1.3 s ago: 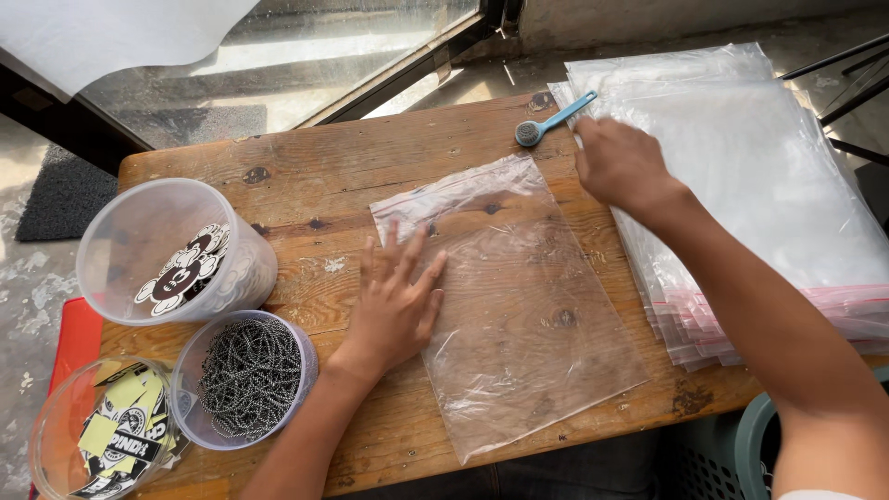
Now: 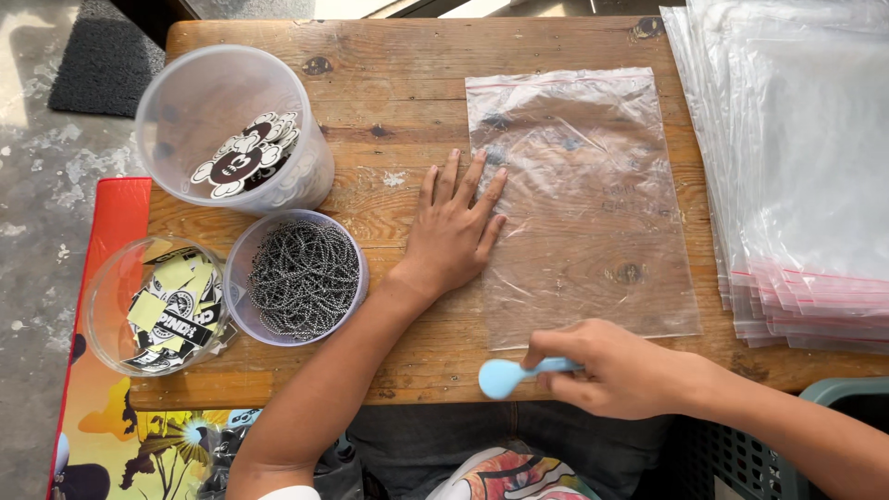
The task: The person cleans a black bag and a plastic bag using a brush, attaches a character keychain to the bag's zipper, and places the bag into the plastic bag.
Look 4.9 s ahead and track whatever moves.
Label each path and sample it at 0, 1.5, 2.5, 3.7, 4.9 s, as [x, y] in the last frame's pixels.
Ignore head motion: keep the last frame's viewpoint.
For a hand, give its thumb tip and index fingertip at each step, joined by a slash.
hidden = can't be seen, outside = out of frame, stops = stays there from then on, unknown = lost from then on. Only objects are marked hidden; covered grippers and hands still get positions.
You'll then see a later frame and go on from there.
light blue brush: [535, 371] [540, 229] [524, 175] [553, 233] [636, 202]
left hand: [505, 228]/[507, 182] [480, 265]/[477, 174] [493, 295]/[495, 170] [494, 289]/[505, 168] [492, 289]/[520, 179]
right hand: [547, 384]/[532, 380] [551, 250]/[547, 235] [531, 192]/[524, 182] [566, 254]/[557, 239] [632, 230]/[638, 214]

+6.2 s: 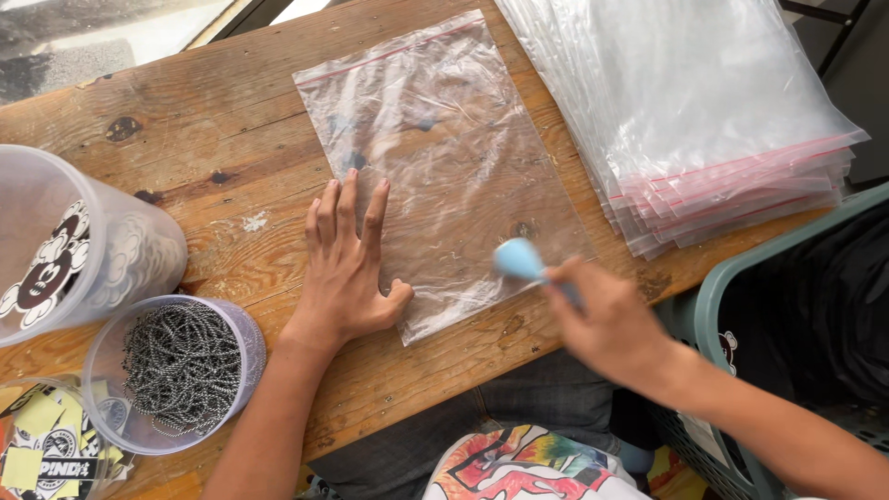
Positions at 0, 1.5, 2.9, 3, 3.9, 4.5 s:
light blue brush: [542, 275] [502, 74] [459, 5] [459, 5] [459, 5] [394, 82]
clear plastic zip bag: [442, 178] [442, 178] [405, 173] [395, 185] [433, 206] [420, 186]
left hand: [397, 301]/[386, 187] [399, 303]/[387, 190] [217, 162]/[281, 155] [183, 185]/[201, 177] [412, 360]/[424, 318] [408, 334]/[401, 282]
right hand: [556, 301]/[552, 293] [510, 113]/[510, 94] [543, 209]/[539, 211] [534, 207]/[535, 207] [500, 86]/[512, 75] [421, 103]/[423, 91]

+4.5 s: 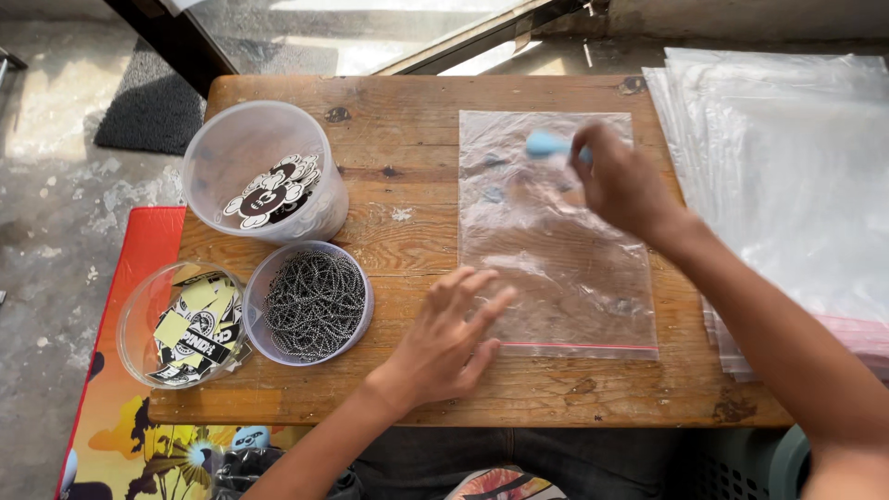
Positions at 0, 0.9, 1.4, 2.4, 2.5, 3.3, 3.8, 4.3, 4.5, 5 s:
light blue brush: [567, 147] [495, 297] [555, 105] [573, 247] [646, 178] [542, 349] [574, 363] [666, 259] [624, 138] [630, 103]
left hand: [498, 350]/[514, 302] [466, 339]/[450, 293] [468, 347]/[453, 292] [473, 349]/[462, 296] [473, 349]/[463, 296] [481, 355]/[471, 299] [484, 355]/[472, 297] [489, 361]/[489, 308] [499, 384]/[502, 343] [487, 363]/[476, 366]
right hand: [575, 169]/[581, 160] [513, 314]/[505, 312] [557, 124]/[562, 125] [571, 265]/[561, 249] [645, 194]/[648, 197] [548, 374]/[554, 375] [580, 394]/[581, 382] [685, 308]/[676, 283] [641, 178]/[634, 150] [590, 180]/[596, 165]

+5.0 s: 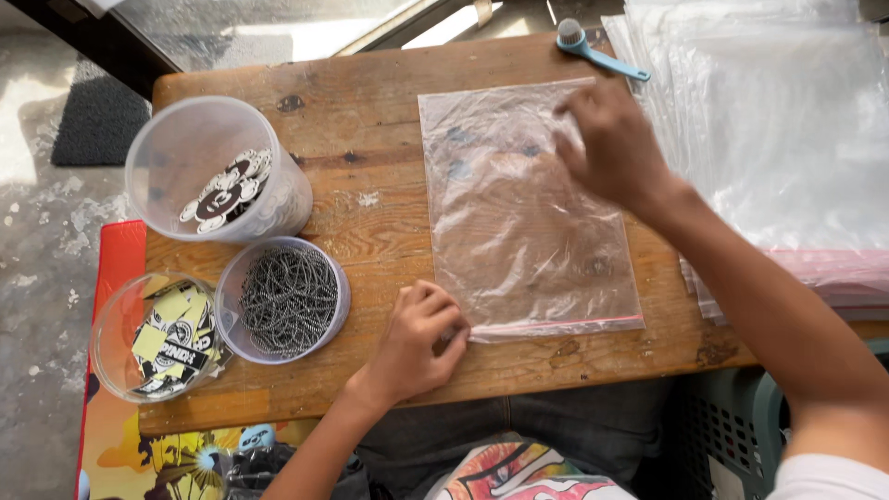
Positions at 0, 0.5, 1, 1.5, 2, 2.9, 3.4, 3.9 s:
clear plastic zip bag: [528, 208] [520, 206] [518, 210] [512, 199] stops
black pouch bag with character keychain: hidden hidden hidden hidden hidden hidden [761, 467] [805, 489]
left hand: [469, 338]/[458, 342] [479, 337]/[470, 333] [456, 354]/[446, 321] [394, 395]/[382, 382] [206, 372]/[201, 369] [331, 324]/[332, 320] [834, 482]/[840, 467] [749, 399]/[778, 373]
right hand: [556, 140]/[559, 123] [567, 316]/[578, 318] [628, 310]/[627, 312] [536, 329]/[538, 294] [231, 252]/[247, 243] [474, 276]/[469, 263] outside outside

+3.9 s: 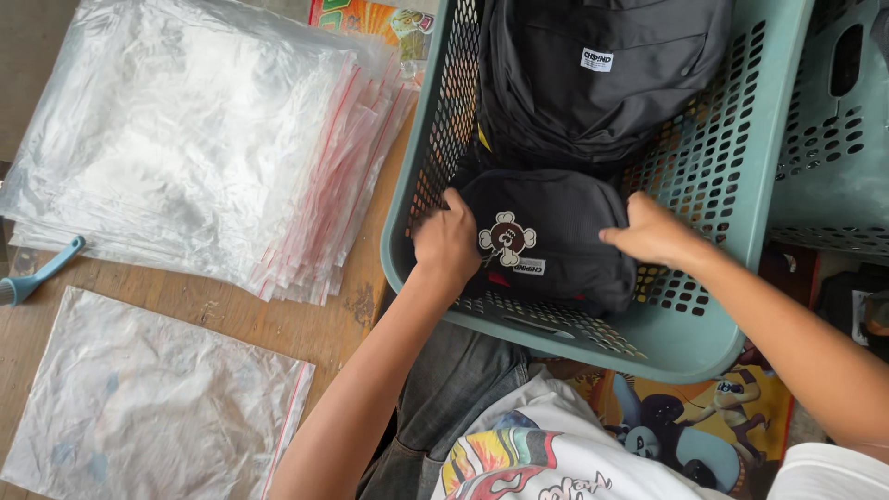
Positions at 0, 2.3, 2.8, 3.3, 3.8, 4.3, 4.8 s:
clear plastic zip bag: [160, 406] [162, 383] [168, 394] [160, 415] [206, 359] [179, 371] [187, 378]
black pouch bag with character keychain: [545, 239] [471, 304] [416, 321] [367, 337] [245, 358] [179, 397] [155, 426]
left hand: [460, 244]/[445, 211] [234, 477]/[240, 477] [252, 464]/[249, 473] [264, 495]/[225, 398] outside/[187, 441] outside/[198, 452] outside
right hand: [606, 239]/[631, 216] [566, 233]/[557, 181] unknown

